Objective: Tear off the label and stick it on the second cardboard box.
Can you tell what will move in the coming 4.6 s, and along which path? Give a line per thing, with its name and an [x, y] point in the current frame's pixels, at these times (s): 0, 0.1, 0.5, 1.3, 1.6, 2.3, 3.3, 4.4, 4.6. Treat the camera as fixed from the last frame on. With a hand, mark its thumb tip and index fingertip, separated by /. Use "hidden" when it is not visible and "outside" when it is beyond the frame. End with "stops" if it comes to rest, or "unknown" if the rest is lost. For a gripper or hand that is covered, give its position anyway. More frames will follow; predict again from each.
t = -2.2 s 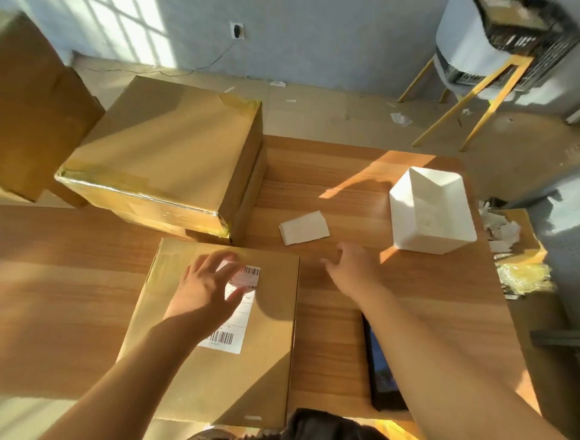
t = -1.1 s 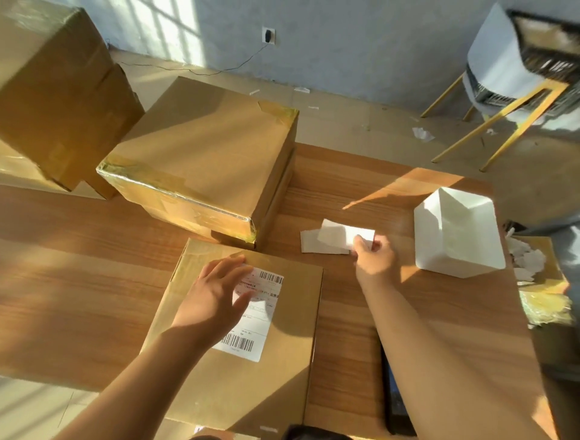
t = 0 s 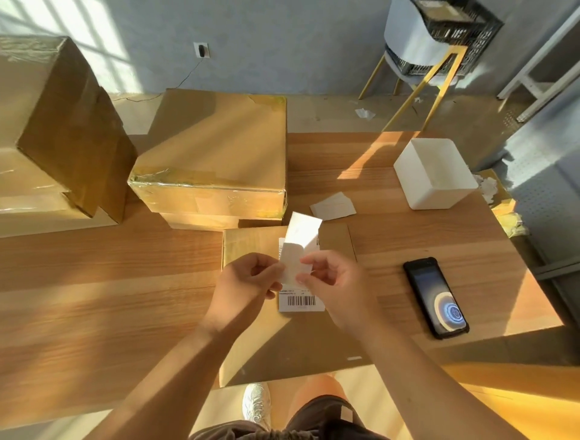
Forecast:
white sticker label: [299, 247] [302, 245] [300, 240] [294, 247] [301, 266] [436, 246] [515, 220] [361, 281] [314, 317]
left hand: [279, 263]/[282, 271] [279, 264]/[282, 272] [272, 272]/[284, 277] [289, 267]/[293, 274] [294, 273]/[302, 277] [310, 260]/[309, 265] [438, 171]/[444, 169] [324, 283]/[327, 286] [280, 320]/[280, 325]
right hand: [295, 273]/[300, 259] [299, 269]/[304, 254] [300, 266]/[304, 249] [296, 268]/[291, 260] [303, 270]/[295, 269] [459, 255]/[452, 253] [527, 224]/[533, 221] [383, 280]/[384, 276] [337, 310]/[340, 309]

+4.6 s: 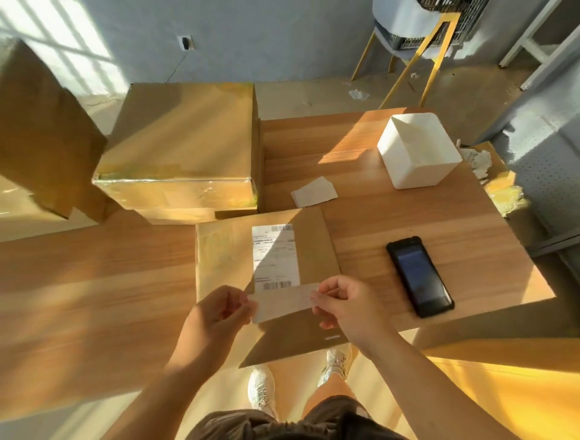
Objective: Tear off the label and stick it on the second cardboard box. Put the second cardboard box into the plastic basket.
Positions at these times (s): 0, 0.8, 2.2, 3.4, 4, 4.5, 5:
flat cardboard box with shipping label: [268, 283] [268, 283] [276, 301] outside outside outside outside
white sticker label: [284, 302] [242, 332] [245, 355] outside outside outside outside
left hand: [251, 307]/[249, 312] [215, 339]/[204, 340] [208, 323]/[208, 313] outside outside outside unknown
right hand: [309, 294]/[312, 294] [266, 324]/[282, 313] [318, 289]/[324, 286] outside outside outside outside

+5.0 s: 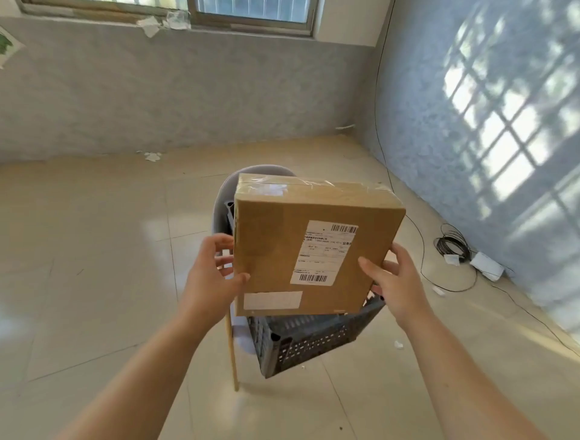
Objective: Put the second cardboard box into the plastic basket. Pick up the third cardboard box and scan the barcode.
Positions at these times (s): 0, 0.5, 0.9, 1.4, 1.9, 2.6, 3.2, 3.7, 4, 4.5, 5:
flat cardboard box with shipping label: [313, 249] [299, 256] [281, 271] [271, 276] [271, 271] [284, 259] [284, 259] hidden hidden hidden hidden
white sticker label: [273, 300] [290, 249] [279, 251] [270, 253] [270, 253] hidden hidden hidden hidden hidden hidden
left hand: [252, 271]/[238, 239] [266, 209]/[263, 222] [258, 234]/[253, 238] [256, 236]/[249, 235] [257, 239]/[249, 239] [317, 276]/[312, 271] outside unknown
right hand: [358, 257]/[374, 242] [354, 211]/[346, 216] [324, 225]/[324, 224] [308, 235]/[308, 220] [310, 226]/[311, 220] [375, 319]/[384, 315] outside unknown

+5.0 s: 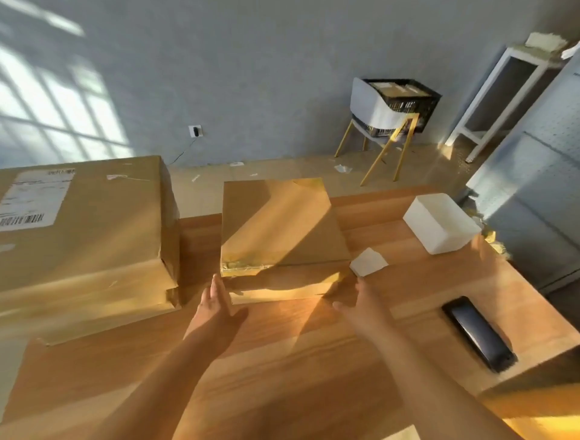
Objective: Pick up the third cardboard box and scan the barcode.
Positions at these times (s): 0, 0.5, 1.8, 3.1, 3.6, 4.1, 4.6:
cardboard box with yellow tape: [279, 231] [300, 230] [348, 397] [342, 364] stops
black handheld barcode scanner: [478, 333] [478, 333] [478, 333] [483, 328] [482, 334] [480, 357] outside
left hand: [247, 306]/[215, 271] [264, 281]/[231, 235] [292, 376]/[268, 347] [404, 329]/[387, 314] [394, 340]/[383, 325] [340, 391]/[331, 370] [319, 414]/[311, 385]
right hand: [333, 300]/[356, 272] [353, 261]/[365, 234] [366, 347]/[371, 309] [460, 341]/[483, 310] [452, 348]/[470, 322] [438, 373]/[453, 328] outside/[470, 409]

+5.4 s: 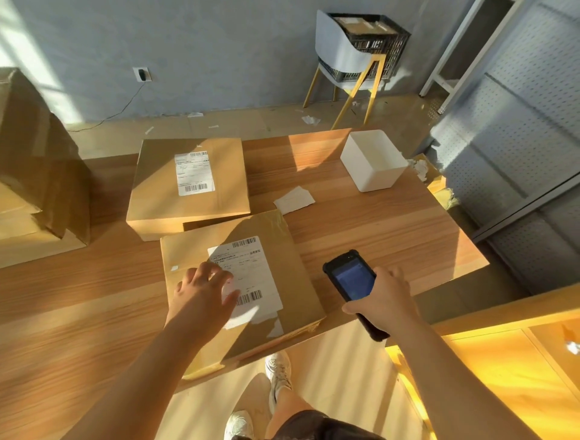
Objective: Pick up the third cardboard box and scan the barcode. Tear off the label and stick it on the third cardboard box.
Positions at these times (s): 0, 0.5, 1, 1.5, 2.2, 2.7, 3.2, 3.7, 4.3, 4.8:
black handheld barcode scanner: [357, 290] [357, 265] stops
white sticker label: [295, 200] [295, 200] [295, 200] [293, 198] [305, 186] [263, 224] [240, 234] [236, 232] [235, 230] [219, 249]
left hand: [237, 289]/[232, 271] [262, 250]/[256, 231] [258, 237]/[246, 225] [255, 233]/[248, 230] [255, 233]/[247, 222] [244, 232]/[247, 230] [221, 250]/[224, 252] [218, 262]/[221, 264] [221, 257]/[224, 259] [219, 256]/[225, 256]
right hand: [344, 307]/[368, 281] [343, 278]/[369, 257] [323, 229]/[337, 218] [303, 199]/[310, 202] [318, 185]/[320, 185] [270, 210]/[271, 208] [238, 255]/[241, 238] [242, 255]/[244, 236] [239, 250]/[240, 234] [225, 253]/[216, 247]

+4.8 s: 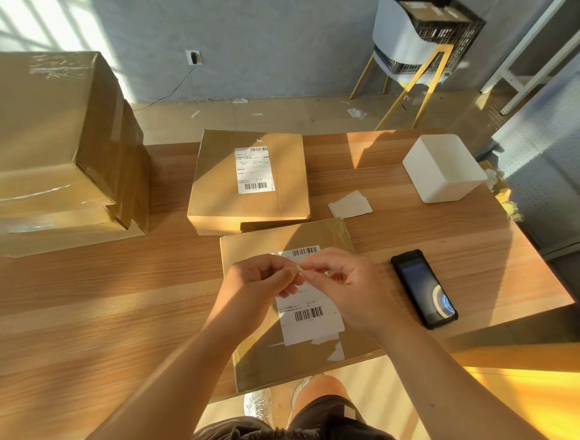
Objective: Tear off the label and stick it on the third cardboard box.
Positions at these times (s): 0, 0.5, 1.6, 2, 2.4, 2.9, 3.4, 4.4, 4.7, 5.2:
white sticker label: [298, 269] [289, 263] [429, 250] [470, 220] [513, 191] [517, 188] [477, 197] [282, 314] [267, 258] [252, 241]
label backing paper: hidden hidden [321, 254] [403, 220] [464, 171] [468, 170] hidden hidden hidden hidden
left hand: [291, 271]/[301, 274] [294, 274]/[299, 276] [318, 258]/[313, 261] [398, 208]/[403, 210] [459, 148]/[466, 147] [462, 164]/[463, 161] [443, 206]/[440, 208] [249, 325]/[249, 332] [240, 264]/[237, 269] [228, 242]/[218, 236]
right hand: [302, 271]/[292, 263] [299, 274]/[291, 269] [439, 242]/[433, 247] [485, 225]/[480, 218] [519, 193]/[515, 194] [523, 199]/[533, 189] [487, 209]/[497, 190] [306, 305]/[312, 308] [287, 250]/[292, 251] [269, 236]/[284, 231]

